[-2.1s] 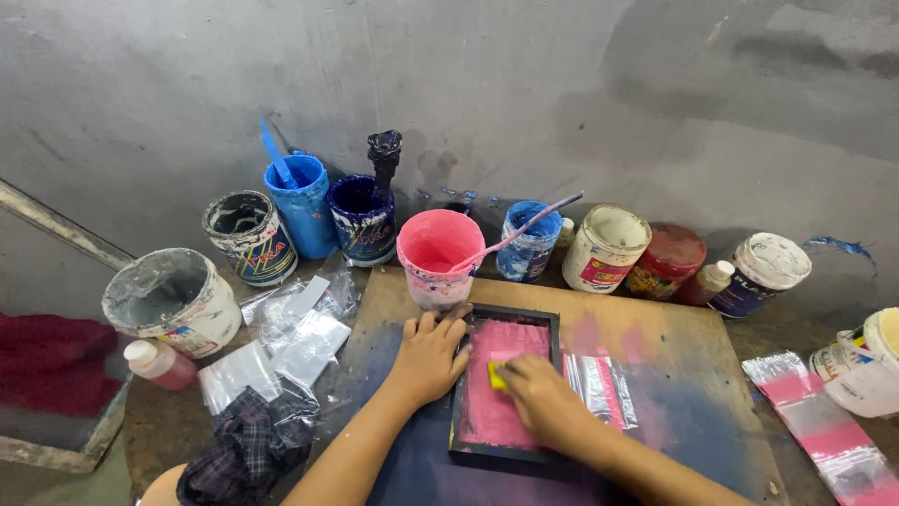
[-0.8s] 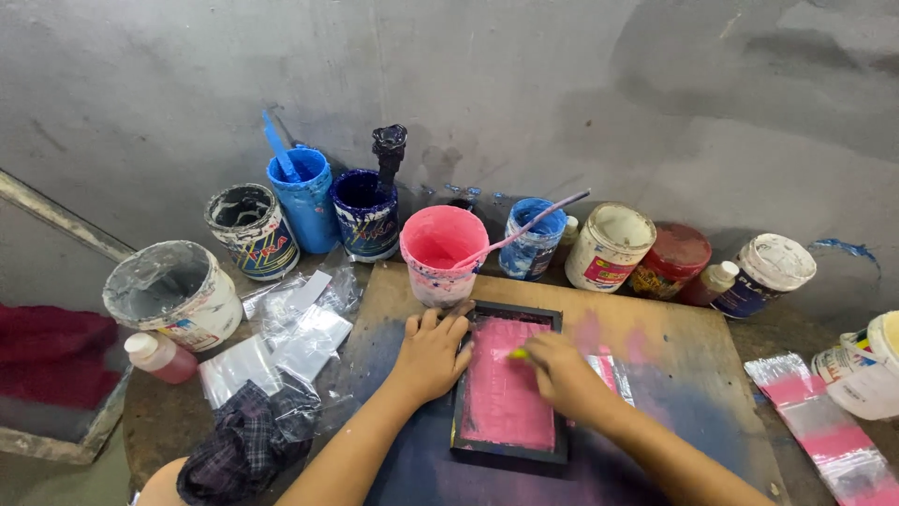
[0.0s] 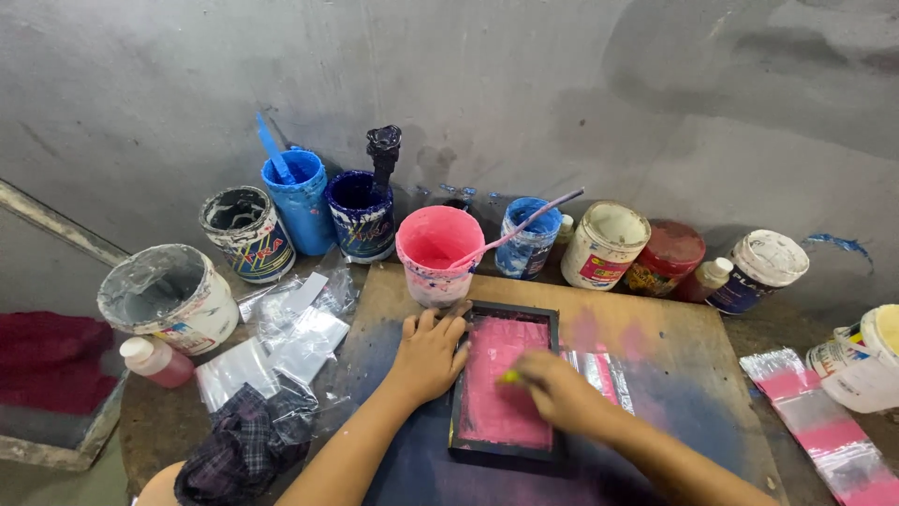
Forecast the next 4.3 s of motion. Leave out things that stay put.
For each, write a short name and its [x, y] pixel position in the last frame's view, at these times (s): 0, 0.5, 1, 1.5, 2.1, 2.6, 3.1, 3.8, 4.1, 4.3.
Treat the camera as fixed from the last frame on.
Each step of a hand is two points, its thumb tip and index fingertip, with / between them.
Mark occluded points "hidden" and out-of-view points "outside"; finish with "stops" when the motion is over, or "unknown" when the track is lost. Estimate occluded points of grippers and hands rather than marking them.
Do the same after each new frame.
yellow squeegee: [511, 377] [486, 376] [514, 343] [510, 407] [521, 444] stops
clear plastic strip with pink stripes: [598, 381] [598, 381] [598, 381] [598, 381] [598, 381] [589, 390] [588, 389] [590, 394] stops
left hand: [467, 346]/[462, 332] [468, 343]/[457, 336] [470, 345]/[460, 337] [465, 346]/[461, 332] [466, 343]/[455, 331] [471, 367]/[445, 374] [465, 364]/[445, 372] stops
right hand: [539, 384]/[510, 384] [505, 382]/[485, 375] [526, 352]/[515, 346] [534, 413]/[505, 403] [563, 419]/[553, 394] [615, 367]/[604, 352] [614, 371]/[606, 358] [617, 371]/[614, 369] stops

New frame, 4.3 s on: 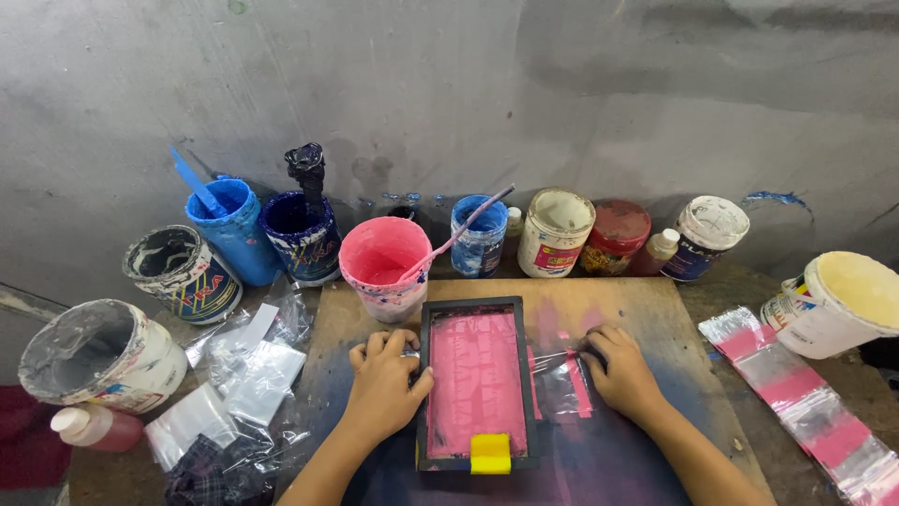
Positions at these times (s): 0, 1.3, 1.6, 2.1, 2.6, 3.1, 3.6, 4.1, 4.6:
clear plastic strip with pink stripes: [560, 385] [559, 376] [578, 377] [595, 374] [591, 373] [606, 368] [598, 370] [608, 369] [611, 369]
left hand: [430, 372]/[416, 383] [420, 366]/[406, 376] [419, 366]/[403, 378] [420, 366]/[407, 379] [425, 369]/[411, 380] [439, 373]/[426, 382] [425, 371]/[411, 380] [448, 368]/[432, 382] [449, 366]/[439, 372]
right hand: [584, 355]/[583, 352] [593, 354]/[592, 331] [622, 352]/[615, 323] [656, 341]/[649, 322] [586, 366]/[572, 347] [573, 382]/[550, 368] [571, 389]/[546, 372] stops

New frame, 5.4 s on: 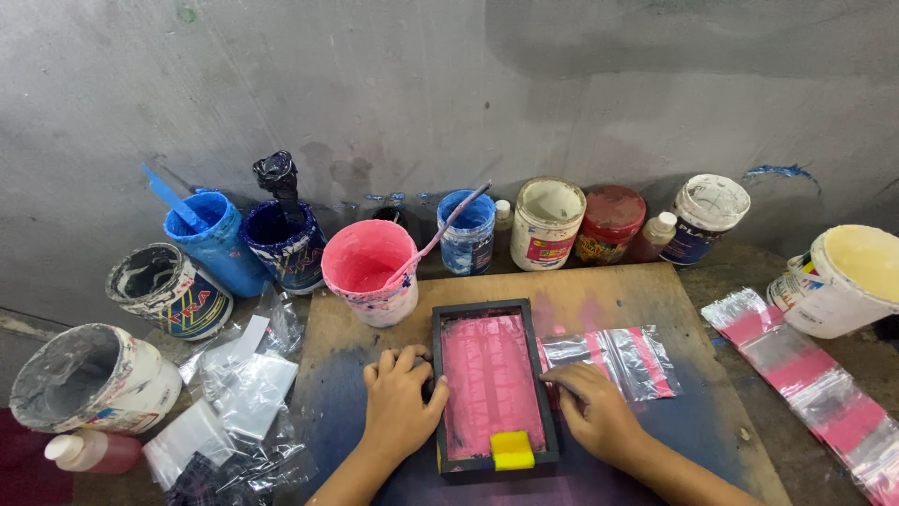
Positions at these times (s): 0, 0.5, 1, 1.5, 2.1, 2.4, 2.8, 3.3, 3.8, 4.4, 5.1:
yellow squeegee: [511, 451] [511, 451] [511, 451] [511, 451] [511, 451] [511, 451] [511, 451] [491, 456] [470, 386] [444, 433] [473, 369]
left hand: [443, 381]/[430, 387] [438, 386]/[428, 390] [444, 384]/[431, 386] [433, 383]/[423, 385] [444, 384]/[429, 390] [444, 381]/[430, 386] [444, 381]/[430, 382] [445, 374]/[431, 351] [442, 375]/[433, 343] [440, 373]/[429, 351] [438, 373]/[432, 352]
right hand: [564, 391]/[543, 382] [559, 395]/[540, 385] [561, 392]/[542, 380] [553, 397]/[532, 383] [563, 393]/[541, 380] [560, 393]/[539, 378] [556, 394]/[538, 378] [521, 479]/[502, 437] [504, 372]/[505, 381] [504, 437]/[489, 422] [518, 370]/[501, 356]

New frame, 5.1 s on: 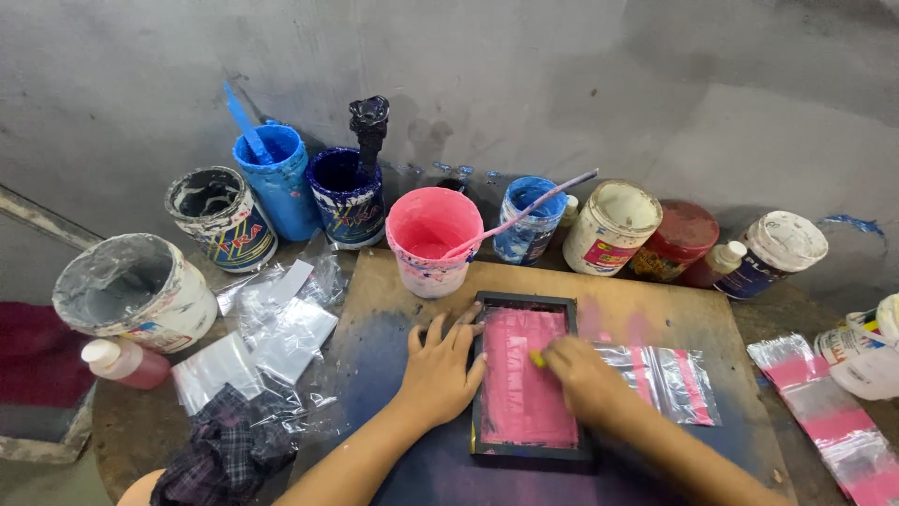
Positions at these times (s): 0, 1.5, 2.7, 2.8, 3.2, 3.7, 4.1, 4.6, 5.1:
yellow squeegee: [539, 358] [517, 336] [518, 351] [520, 376] [537, 435] [543, 352] [547, 440] [518, 372] [536, 337]
left hand: [484, 356]/[477, 333] [488, 374]/[479, 336] [489, 394]/[479, 330] stops
right hand: [554, 369]/[539, 351] [530, 340]/[513, 331] [546, 365]/[516, 347] [549, 388]/[518, 372] [541, 437]/[528, 443] [561, 360]/[542, 350] [565, 442]/[546, 436] [518, 390]/[518, 364] [546, 347]/[539, 335]

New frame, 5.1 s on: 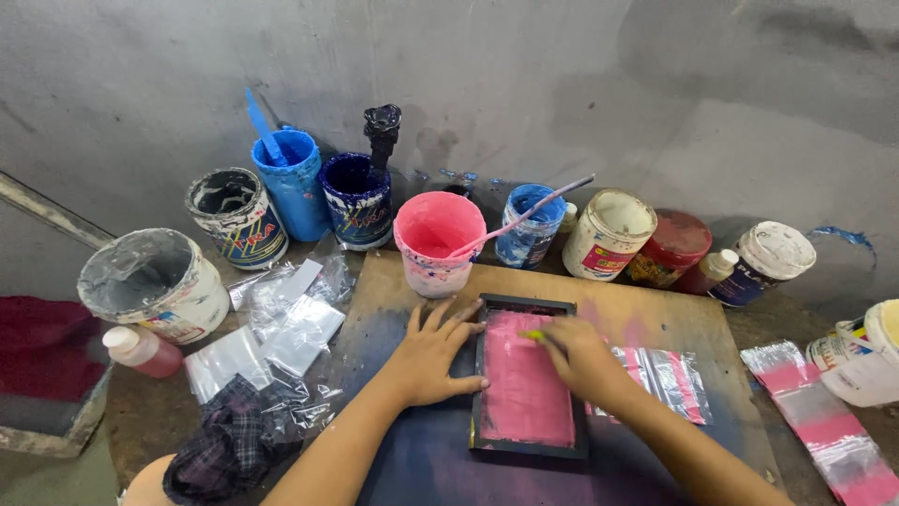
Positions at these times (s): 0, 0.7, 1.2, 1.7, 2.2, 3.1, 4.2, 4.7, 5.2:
yellow squeegee: [534, 335] [525, 422] [501, 325] [519, 421] [529, 334] [543, 333] [521, 375] [542, 334] [531, 388]
left hand: [493, 384]/[481, 332] [488, 383]/[480, 330] [489, 382]/[481, 325] [488, 385]/[482, 328] [492, 384]/[481, 331] [488, 385]/[484, 327] [488, 386]/[484, 329] [491, 402]/[489, 326] [487, 430]/[486, 332]
right hand: [544, 345]/[537, 334] [532, 425]/[520, 426] [522, 334]/[495, 319] [533, 424]/[515, 426] [540, 343]/[528, 334] [555, 342]/[542, 331] [530, 390]/[519, 370] [549, 342]/[542, 333] [546, 399]/[528, 382]

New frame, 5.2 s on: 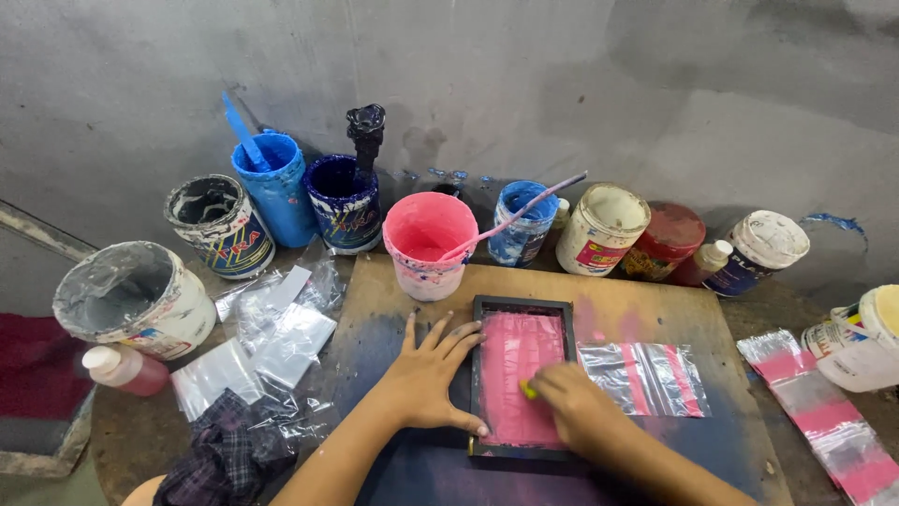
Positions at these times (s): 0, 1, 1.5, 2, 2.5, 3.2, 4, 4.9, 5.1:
yellow squeegee: [530, 389] [517, 412] [537, 336] [536, 414] [521, 324] [528, 301] stops
clear plastic strip with pink stripes: [643, 379] [643, 379] [643, 379] [643, 379] [643, 379] [628, 384] [606, 376] [613, 380] [651, 386]
left hand: [486, 436]/[482, 334] [486, 437]/[479, 333] [486, 439]/[479, 334] [489, 438]/[477, 331] [486, 441]/[477, 341] [486, 376]/[454, 389] [474, 361]/[449, 384] stops
right hand: [545, 399]/[526, 382] [540, 420]/[514, 408] [552, 344]/[532, 338] [562, 422]/[529, 413] [526, 321]/[514, 318] [632, 343]/[619, 337] [652, 366]/[645, 360] [655, 360]/[646, 347] [628, 390]/[609, 375]

